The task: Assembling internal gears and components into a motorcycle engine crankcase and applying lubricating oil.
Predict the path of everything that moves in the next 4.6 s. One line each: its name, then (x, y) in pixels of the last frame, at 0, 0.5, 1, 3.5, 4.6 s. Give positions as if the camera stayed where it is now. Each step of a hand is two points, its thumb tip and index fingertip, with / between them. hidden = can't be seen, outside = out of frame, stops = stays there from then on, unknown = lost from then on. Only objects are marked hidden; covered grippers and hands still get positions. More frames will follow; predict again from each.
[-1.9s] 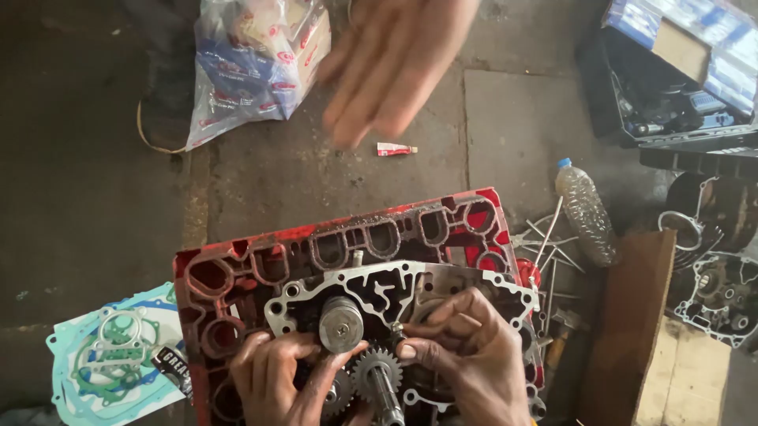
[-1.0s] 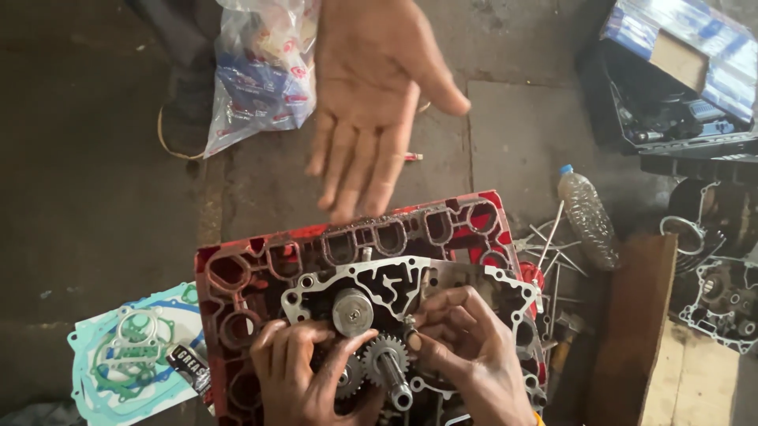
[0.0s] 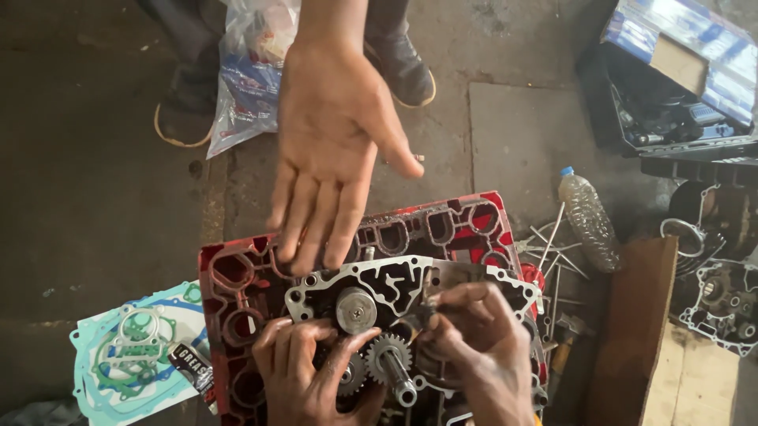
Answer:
small dark gear shift fork: (422, 316) (399, 305) (391, 303) (408, 305) hidden
cylindrical metal gear shift drum: (356, 311) (356, 311) (356, 311) (317, 354) (349, 322)
left hand: (389, 380)/(368, 330) (381, 377)/(364, 329) (386, 381)/(360, 330) (314, 390)/(327, 365) (355, 344)/(333, 345)
right hand: (434, 325)/(445, 301) (414, 316)/(415, 277) (402, 313)/(401, 277) (416, 317)/(402, 253) (399, 317)/(399, 277)

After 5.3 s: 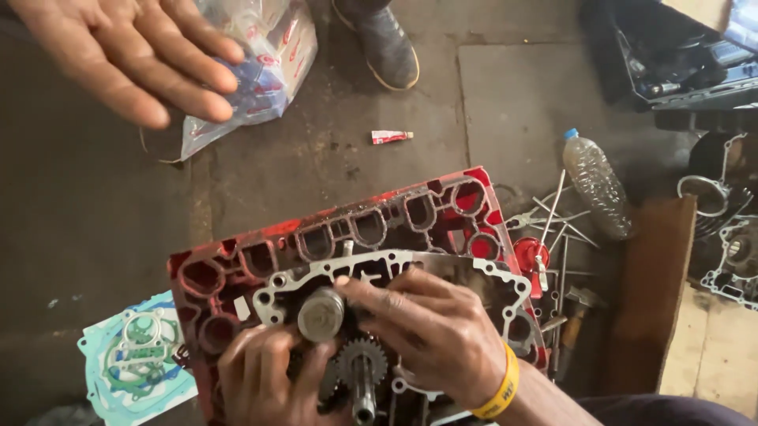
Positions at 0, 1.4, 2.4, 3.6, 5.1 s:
small dark gear shift fork: hidden (371, 328) (385, 310) (382, 347) (402, 319)
long splined shaft with gears: (361, 367) (361, 367) (361, 367) (374, 418) hidden
cylindrical metal gear shift drum: (321, 316) (340, 299) stops
left hand: (361, 378)/(325, 340) (372, 391)/(342, 338) (391, 400)/(340, 348) outside unknown
right hand: (367, 323)/(349, 278) (376, 344)/(384, 276) (386, 338)/(377, 253) (379, 362)/(376, 287) (403, 348)/(403, 268)

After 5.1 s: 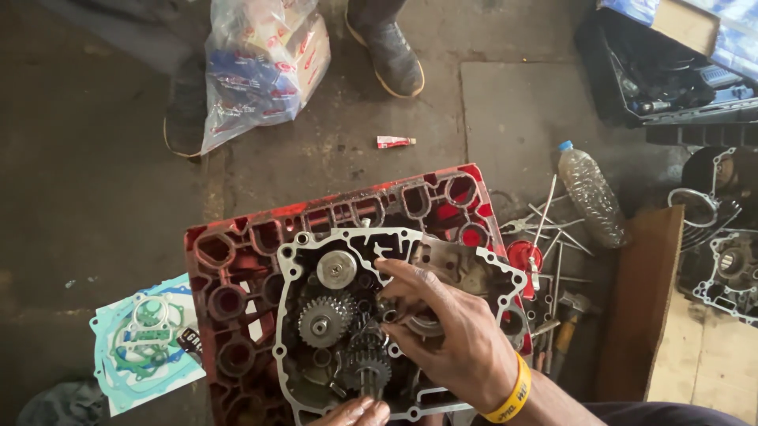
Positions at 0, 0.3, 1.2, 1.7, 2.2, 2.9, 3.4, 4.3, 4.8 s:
small dark gear shift fork: (386, 306) (383, 314) (367, 325) (376, 303) (368, 306) (368, 306) (370, 306) (371, 300) hidden
long splined shaft with gears: hidden (361, 366) (370, 375) (366, 357) (361, 355) (367, 357) (371, 355) (368, 347) (367, 346)
right hand: (387, 335)/(387, 258) (379, 339)/(375, 261) (384, 338)/(373, 281) (405, 321)/(384, 253) (383, 314)/(369, 278) (388, 318)/(374, 275) (371, 324)/(371, 245) (369, 310)/(362, 232) (370, 312)/(355, 231)

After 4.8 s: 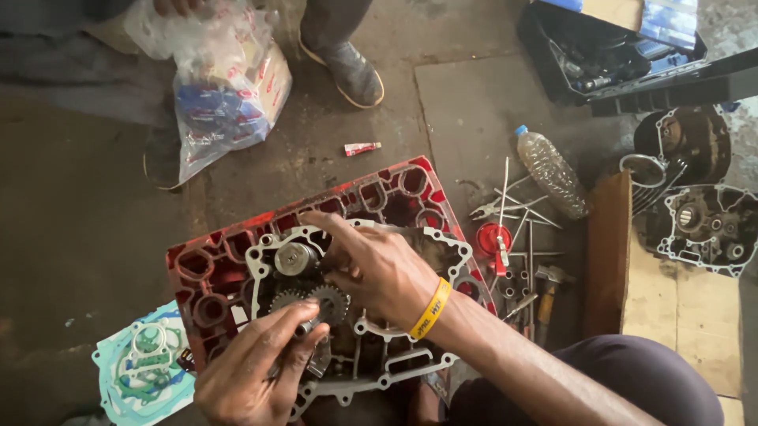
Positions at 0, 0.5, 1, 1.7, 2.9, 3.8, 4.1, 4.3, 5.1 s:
long splined shaft with gears: (326, 306) (327, 308) (325, 329) (330, 337) (337, 310) stops
cylindrical metal gear shift drum: (294, 259) (294, 259) (294, 259) (294, 259) (294, 259) (294, 259) (294, 259) (294, 259) (305, 274)
left hand: (317, 329)/(310, 304) (310, 324)/(310, 299) (327, 336)/(317, 312) (315, 342)/(332, 313) (331, 333)/(319, 299) (312, 345)/(293, 327) (264, 356)/(246, 330) (268, 350)/(250, 312) (311, 304)/(310, 261)
right hand: (331, 282)/(304, 211) (329, 283)/(303, 214) (333, 288)/(298, 236) (347, 297)/(303, 255) (332, 285)/(313, 232) (342, 353)/(331, 333) (361, 340)/(340, 326) (369, 336)/(344, 326) (356, 330)/(330, 317)

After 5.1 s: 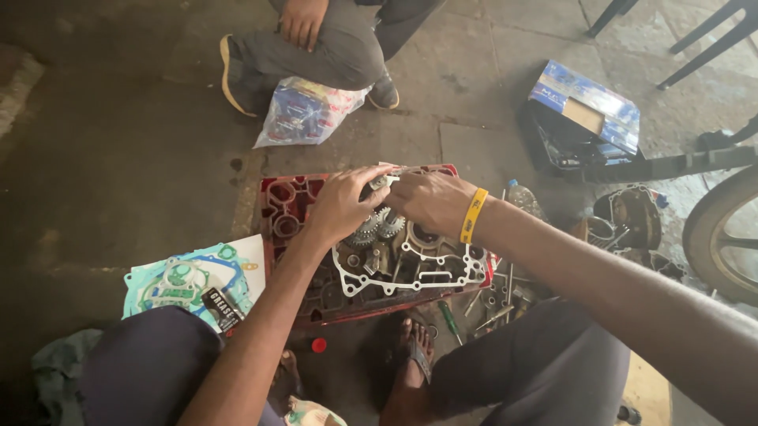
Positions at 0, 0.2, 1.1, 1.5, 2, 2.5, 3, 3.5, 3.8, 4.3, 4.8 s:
cylindrical metal gear shift drum: (378, 185) (378, 185) (377, 186) (377, 186) (377, 186) (377, 186) (366, 170) stops
left hand: (388, 192)/(391, 167) (387, 193)/(391, 169) (357, 218)/(331, 188) (339, 183)/(315, 160) (354, 167)/(330, 148) (357, 194)/(372, 165) (361, 184)/(369, 156) (366, 186)/(366, 156) (366, 182)/(370, 158) stops
right hand: (412, 218)/(397, 206) (413, 217)/(399, 205) (388, 120)/(391, 88) (350, 160)/(363, 107) (429, 143)/(428, 130) (430, 227)/(397, 211) (410, 219)/(386, 212) (403, 221)/(379, 211) stops

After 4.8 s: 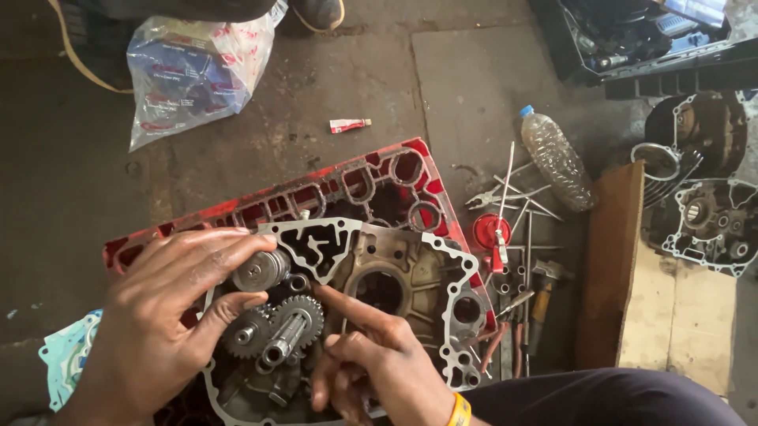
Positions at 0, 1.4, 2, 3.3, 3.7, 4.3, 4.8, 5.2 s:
cylindrical metal gear shift drum: (257, 270) (264, 266) (266, 266) hidden hidden hidden outside outside

